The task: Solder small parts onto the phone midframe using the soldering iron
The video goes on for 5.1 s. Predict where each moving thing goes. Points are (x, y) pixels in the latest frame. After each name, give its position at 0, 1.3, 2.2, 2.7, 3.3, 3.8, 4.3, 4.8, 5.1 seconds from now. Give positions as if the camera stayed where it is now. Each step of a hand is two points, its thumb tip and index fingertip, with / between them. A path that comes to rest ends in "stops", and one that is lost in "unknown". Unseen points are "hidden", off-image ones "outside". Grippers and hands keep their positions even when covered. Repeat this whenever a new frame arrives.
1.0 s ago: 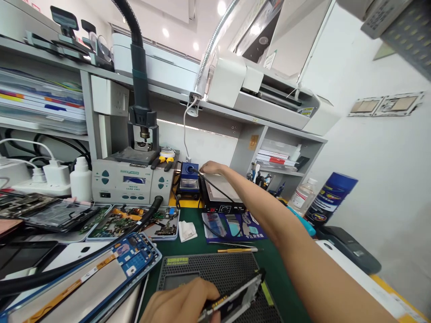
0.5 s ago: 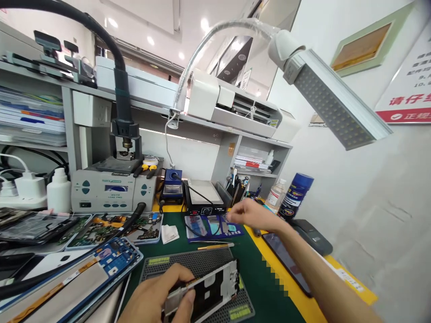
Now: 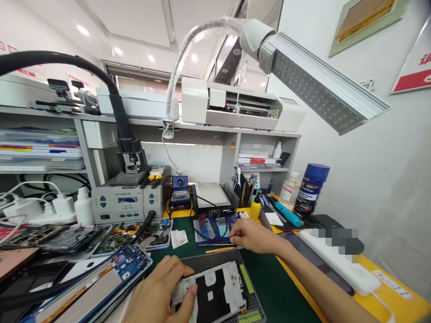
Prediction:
phone midframe: (210, 293) (202, 306) stops
black corded soldering iron: (183, 184) (188, 181) (200, 199) (193, 232) (180, 239) (178, 232) (180, 228) stops
gold-handled precision knife: (222, 249) (222, 249) (226, 247) (234, 227) (224, 253) (215, 248) (218, 250) stops
left hand: (191, 282)/(196, 279) (187, 185)/(185, 178) (209, 174)/(201, 185) (196, 203)/(200, 206) (190, 211)/(198, 216) (182, 207)/(196, 209) (182, 206)/(196, 211) (184, 206)/(197, 210) (186, 205)/(198, 211)
right hand: (230, 243)/(230, 240) (240, 241)/(238, 237) (238, 250)/(238, 247) (249, 243)/(250, 244) (212, 280)/(213, 277) (198, 262)/(203, 269) (200, 267)/(202, 273) stops

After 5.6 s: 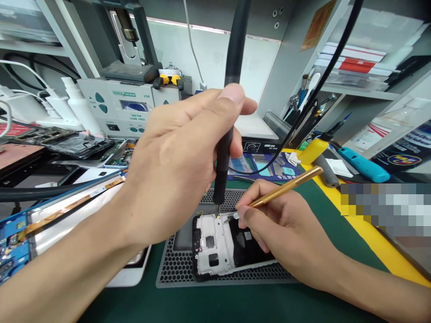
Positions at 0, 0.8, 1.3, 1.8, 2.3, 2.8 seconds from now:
black corded soldering iron: (225, 142) (216, 132) (227, 128) stops
gold-handled precision knife: (276, 193) (277, 200) (278, 211) (282, 214) stops
left hand: (239, 88)/(261, 111) (251, 123)/(256, 134) (253, 123)/(253, 140) (252, 126)/(250, 144) (251, 126)/(251, 141) (255, 126)/(255, 140)
right hand: (239, 210)/(242, 215) (232, 217)/(239, 223) (232, 223)/(234, 229) (234, 226)/(233, 231) stops

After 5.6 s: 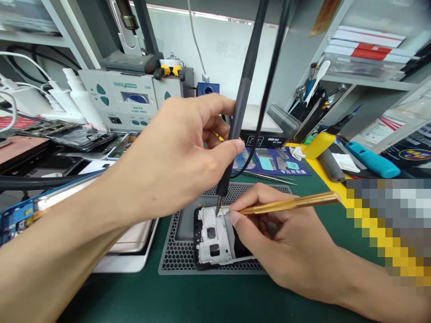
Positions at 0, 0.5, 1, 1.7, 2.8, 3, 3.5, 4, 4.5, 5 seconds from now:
gold-handled precision knife: (283, 205) (284, 206) (286, 210) (285, 211) (285, 213) (285, 213) (285, 214) (285, 212) stops

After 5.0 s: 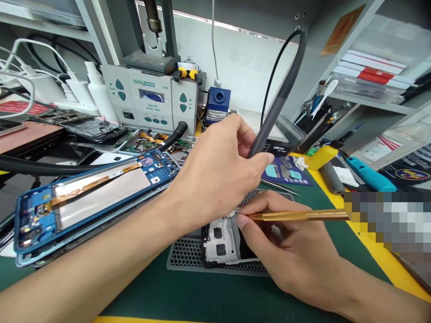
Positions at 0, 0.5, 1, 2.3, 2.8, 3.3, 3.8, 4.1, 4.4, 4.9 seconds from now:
left hand: (267, 155)/(253, 151) (268, 154)/(257, 150) (267, 153)/(258, 152) (262, 153)/(257, 154) (264, 153)/(258, 154) (263, 150)/(259, 161) (262, 150)/(261, 159) (263, 151)/(261, 158) (262, 149)/(261, 158) (265, 150)/(264, 151)

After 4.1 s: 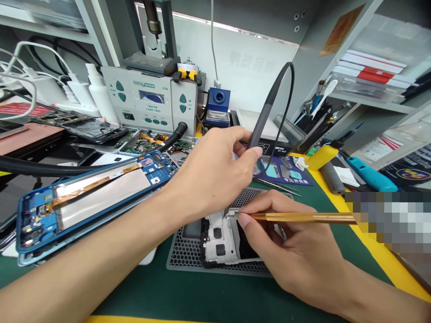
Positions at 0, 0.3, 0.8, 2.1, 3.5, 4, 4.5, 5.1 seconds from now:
black corded soldering iron: (251, 146) (251, 146) (254, 146) (249, 145) (252, 144) (248, 146) (248, 146) (242, 149)
gold-handled precision knife: (295, 217) (295, 218) (292, 214) stops
left hand: (262, 151)/(260, 159) (261, 150)/(260, 158) (264, 150)/(263, 151) (259, 149)/(259, 161) (259, 150)/(263, 155) (257, 149)/(252, 145) (257, 149)/(251, 144) (253, 151)/(249, 150)

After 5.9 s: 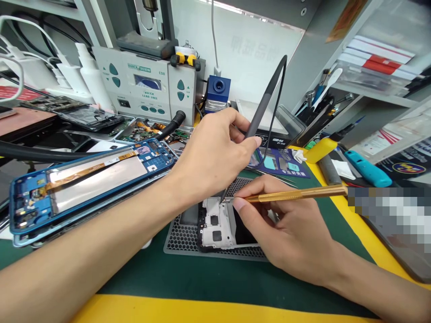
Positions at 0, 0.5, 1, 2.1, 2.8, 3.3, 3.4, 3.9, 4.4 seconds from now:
gold-handled precision knife: (288, 195) (285, 201) (277, 193) (275, 188) (283, 183) (281, 180) (277, 179) (277, 180) (270, 178)
left hand: (260, 141)/(252, 135) (254, 139)/(249, 135) (251, 138)/(248, 139) (251, 140)/(249, 138) (253, 138)/(250, 143) (241, 142)/(248, 149) (241, 142)/(246, 152) (246, 142)/(254, 150) (252, 143)/(260, 149)
right hand: (241, 202)/(239, 209) (239, 208)/(232, 207) (236, 206)/(227, 207) (234, 205)/(229, 209) (240, 201)/(236, 208) (241, 197)/(237, 204) (241, 196)/(235, 203) (239, 197)/(235, 202) (237, 197)/(235, 205)

